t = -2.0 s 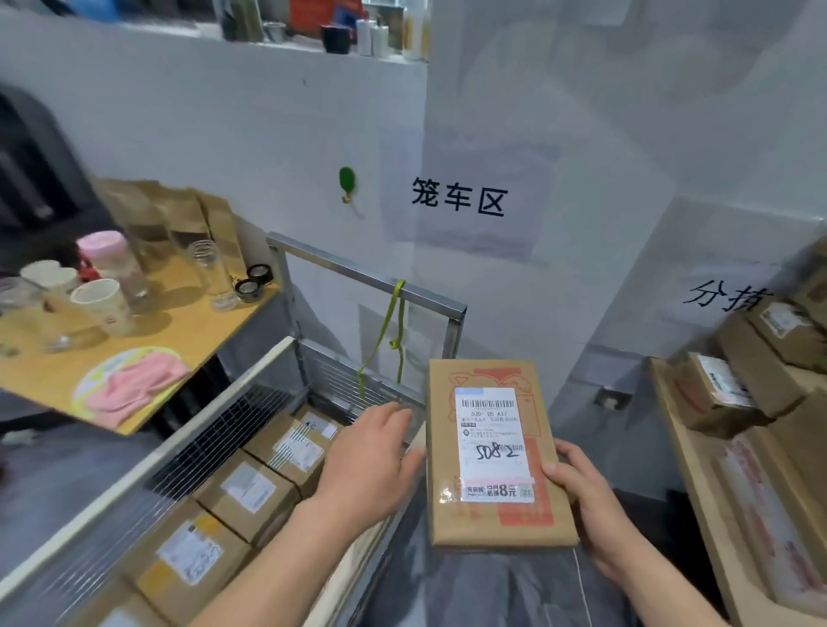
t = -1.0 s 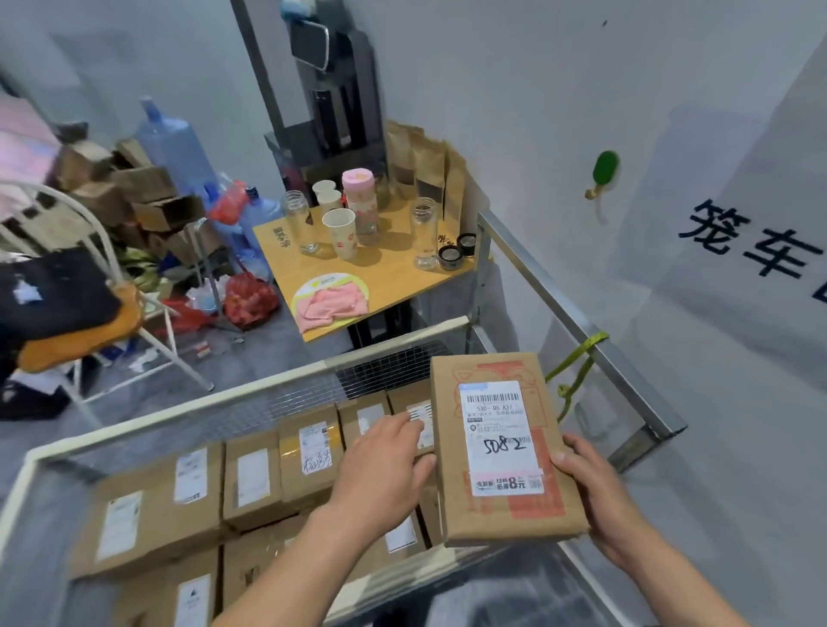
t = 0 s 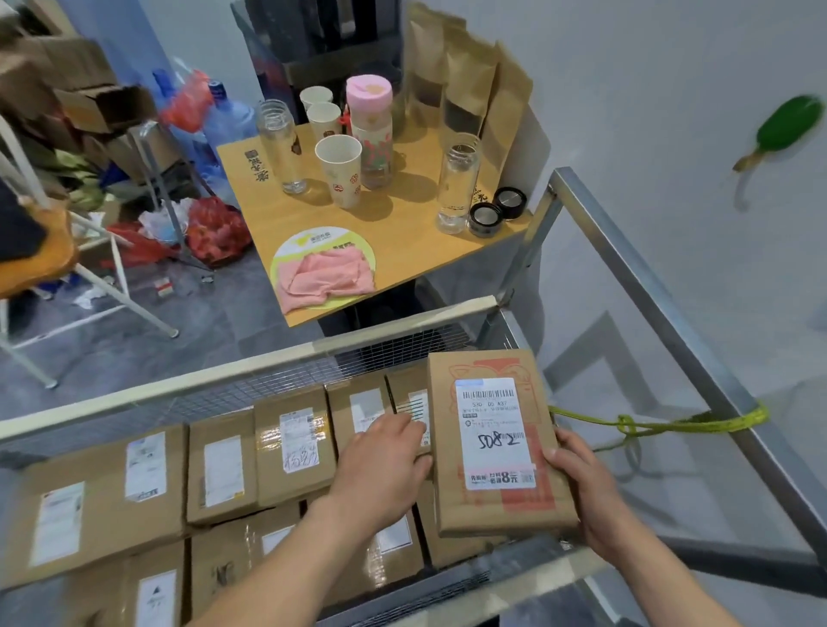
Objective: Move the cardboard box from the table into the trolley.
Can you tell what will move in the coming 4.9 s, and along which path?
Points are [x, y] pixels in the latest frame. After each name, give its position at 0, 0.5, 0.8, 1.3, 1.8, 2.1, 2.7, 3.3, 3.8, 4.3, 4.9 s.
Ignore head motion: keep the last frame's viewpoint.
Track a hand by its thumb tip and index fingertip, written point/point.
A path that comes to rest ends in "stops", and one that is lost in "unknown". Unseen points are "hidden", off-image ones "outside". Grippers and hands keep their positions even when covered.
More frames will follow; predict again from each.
red-printed cardboard box marked 508-2: [498, 440] [483, 412] [478, 406] [483, 397] [473, 396] [478, 396] [466, 388] [473, 387] stops
left hand: [430, 446]/[424, 417] [435, 426]/[436, 411] [435, 422]/[441, 415] [458, 417]/[462, 412] [457, 423]/[458, 414] [460, 420]/[462, 411] [453, 442]/[450, 404] [424, 434]/[420, 400] [453, 449]/[450, 395] [616, 620]/[611, 525] outside
right hand: [539, 452]/[534, 430] [512, 414]/[510, 406] [504, 409]/[506, 395] [505, 395]/[516, 377] [499, 395]/[507, 374] [505, 391]/[508, 376] [470, 386]/[488, 368] [458, 415]/[472, 396] [492, 454]/[502, 436] outside outside

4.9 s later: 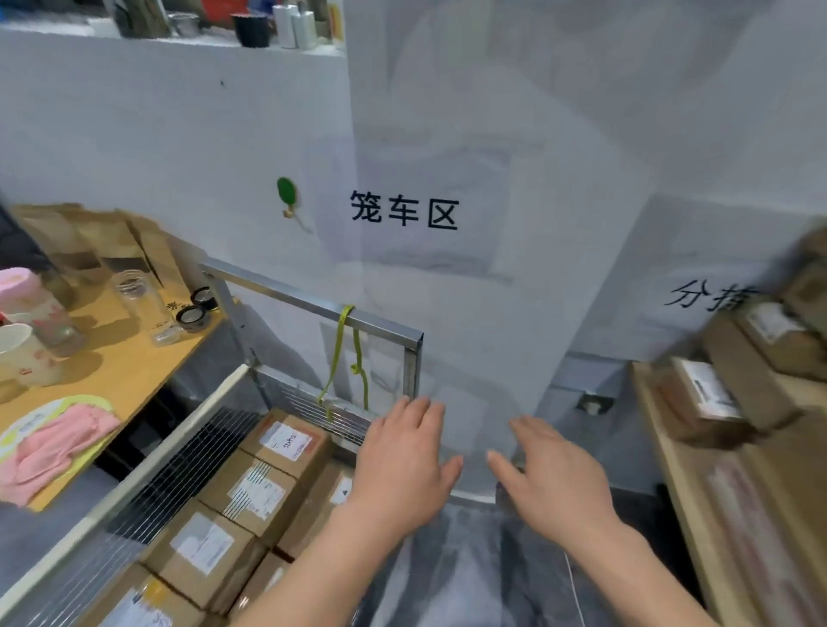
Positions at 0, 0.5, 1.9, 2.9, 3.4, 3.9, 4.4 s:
creased cardboard box with orange-logo white label: [801, 472] [801, 472] outside outside outside outside outside
left hand: [462, 445]/[442, 391] [619, 550]/[603, 469] outside outside outside/[560, 612] outside outside
right hand: [491, 443]/[508, 409] [677, 571]/[707, 539] outside outside outside outside outside

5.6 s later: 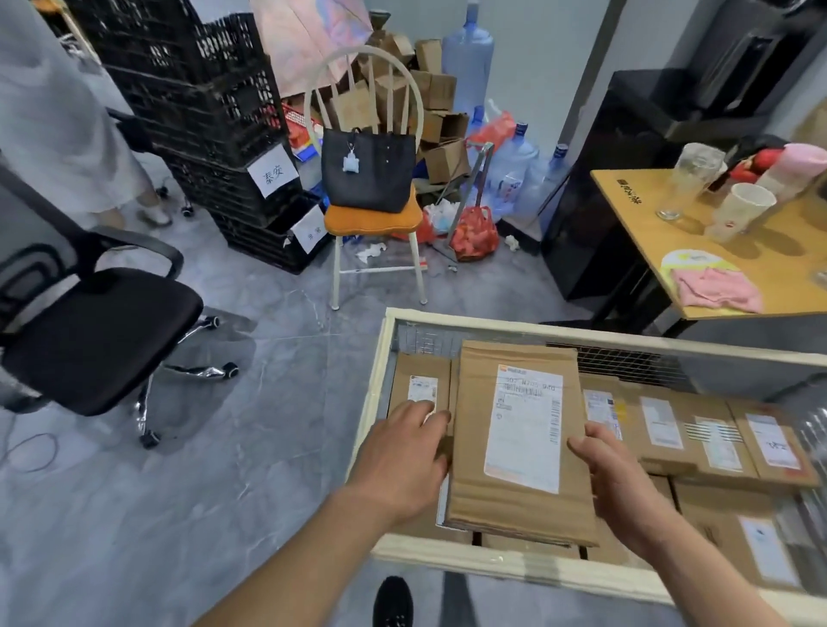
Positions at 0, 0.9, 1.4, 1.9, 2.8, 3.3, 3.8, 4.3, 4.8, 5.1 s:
creased cardboard box with orange-logo white label: [523, 440] [435, 461] [412, 469] [411, 471] [458, 428] hidden hidden hidden hidden hidden
left hand: [443, 447]/[447, 408] [404, 466]/[400, 440] [407, 488]/[397, 464] [408, 492]/[403, 465] [556, 410]/[545, 366] [826, 522]/[825, 449] outside unknown
right hand: [570, 450]/[554, 436] [459, 467]/[462, 469] [435, 481]/[438, 477] [434, 481]/[422, 466] [564, 420]/[577, 397] outside outside unknown

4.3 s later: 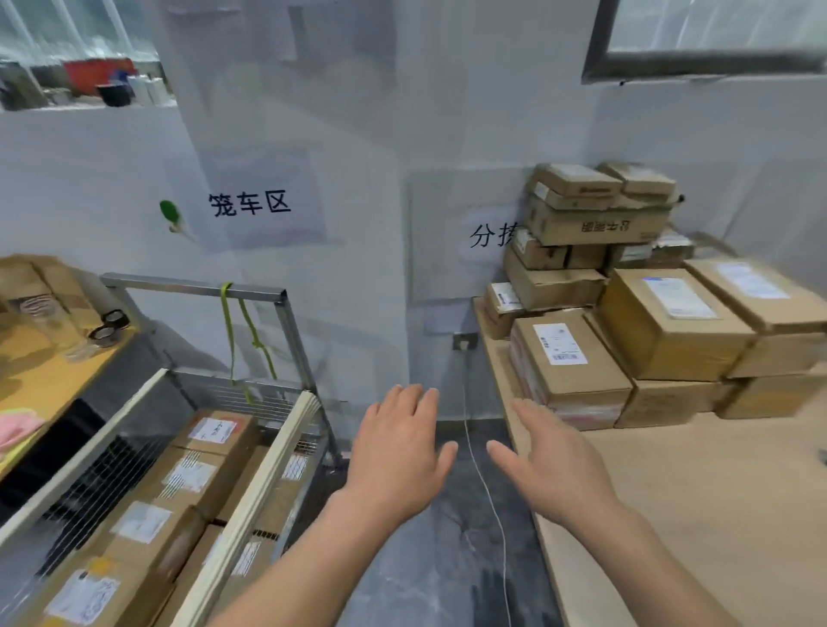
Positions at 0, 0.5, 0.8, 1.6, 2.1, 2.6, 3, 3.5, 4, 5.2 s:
cardboard box with white barcode label and taped sides: [566, 366] [566, 366] [566, 366] [556, 357] [556, 387] [599, 503] [621, 545] [591, 552] [368, 458] [21, 514]
left hand: [454, 437]/[431, 388] [593, 410]/[581, 370] [595, 375]/[583, 348] [548, 361]/[546, 342] [537, 388]/[541, 363] [580, 514]/[589, 479] [594, 562]/[596, 509] [548, 555]/[542, 521] [318, 481]/[316, 443] outside
right hand: [492, 434]/[516, 387] [630, 417]/[649, 391] [628, 380]/[643, 368] [581, 354]/[594, 358] [574, 389]/[599, 390] [635, 526]/[658, 516] [653, 582]/[673, 558] [641, 564]/[627, 578] [392, 471]/[410, 439] [44, 483]/[77, 459]

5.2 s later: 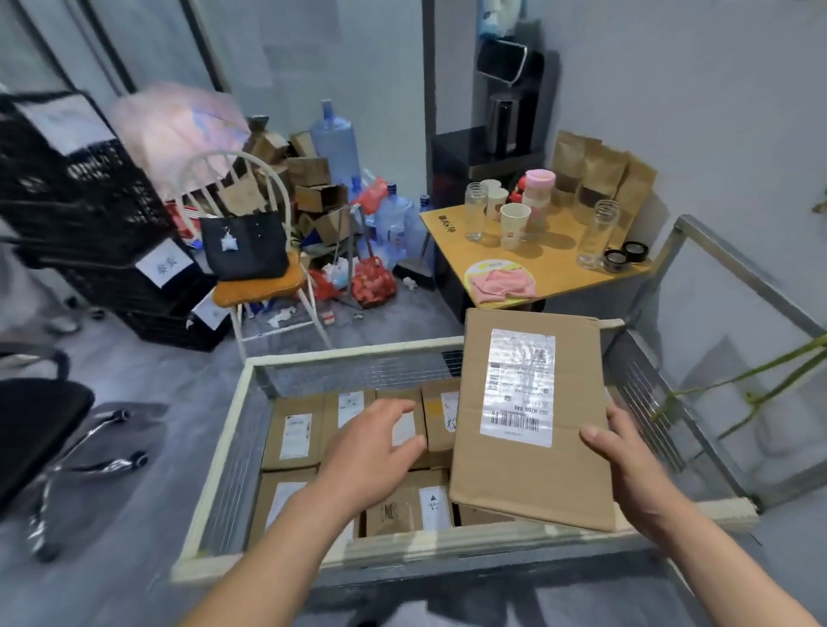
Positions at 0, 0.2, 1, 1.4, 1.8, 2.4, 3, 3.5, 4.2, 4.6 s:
cardboard box with white barcode label and taped sides: [532, 414] [479, 411] [344, 398] [374, 429] [400, 469] [409, 499] [409, 500] [412, 473] stops
left hand: [420, 430]/[414, 393] [356, 440]/[348, 406] [272, 419]/[275, 401] [332, 440]/[337, 432] [367, 477]/[370, 473] [376, 497]/[383, 489] [375, 501]/[377, 502] [386, 432]/[384, 420] [540, 475]/[548, 436] outside
right hand: [581, 434]/[579, 399] [516, 425]/[520, 398] [366, 397]/[381, 388] [397, 430]/[408, 428] [420, 460]/[423, 462] [430, 474]/[437, 483] [430, 474]/[438, 482] [418, 434]/[431, 430] [572, 490]/[620, 470] outside

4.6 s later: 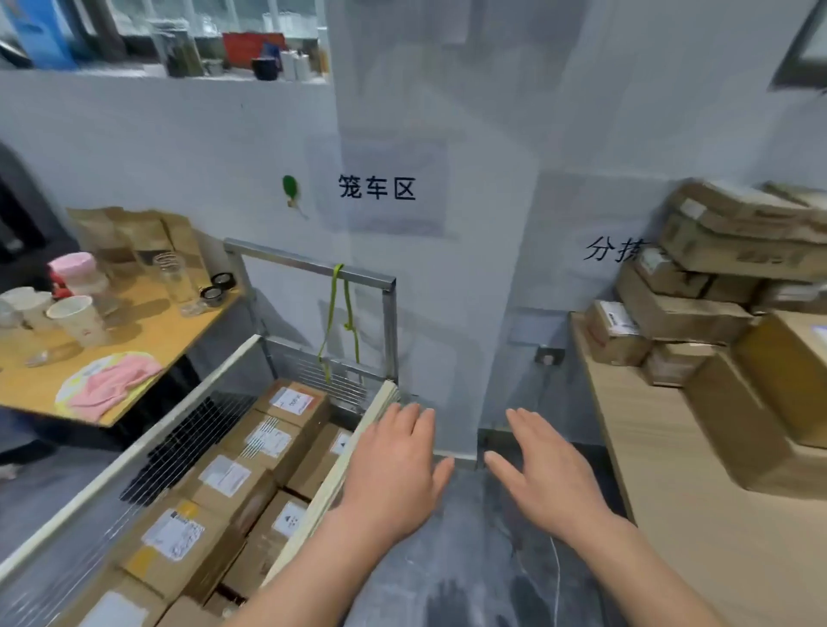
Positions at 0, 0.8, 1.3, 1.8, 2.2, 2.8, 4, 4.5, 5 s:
yellow-taped cardboard box with blue-and-white label: [791, 368] [791, 368] [791, 368] [791, 368] outside [808, 384] outside outside [778, 596]
left hand: [453, 455]/[430, 421] [763, 458]/[724, 420] [772, 420]/[765, 391] [796, 388]/[793, 364] outside outside/[817, 347] [824, 403]/[799, 382] outside [767, 538]/[756, 514]
right hand: [489, 443]/[512, 396] [800, 474]/[826, 453] outside outside outside outside outside outside outside

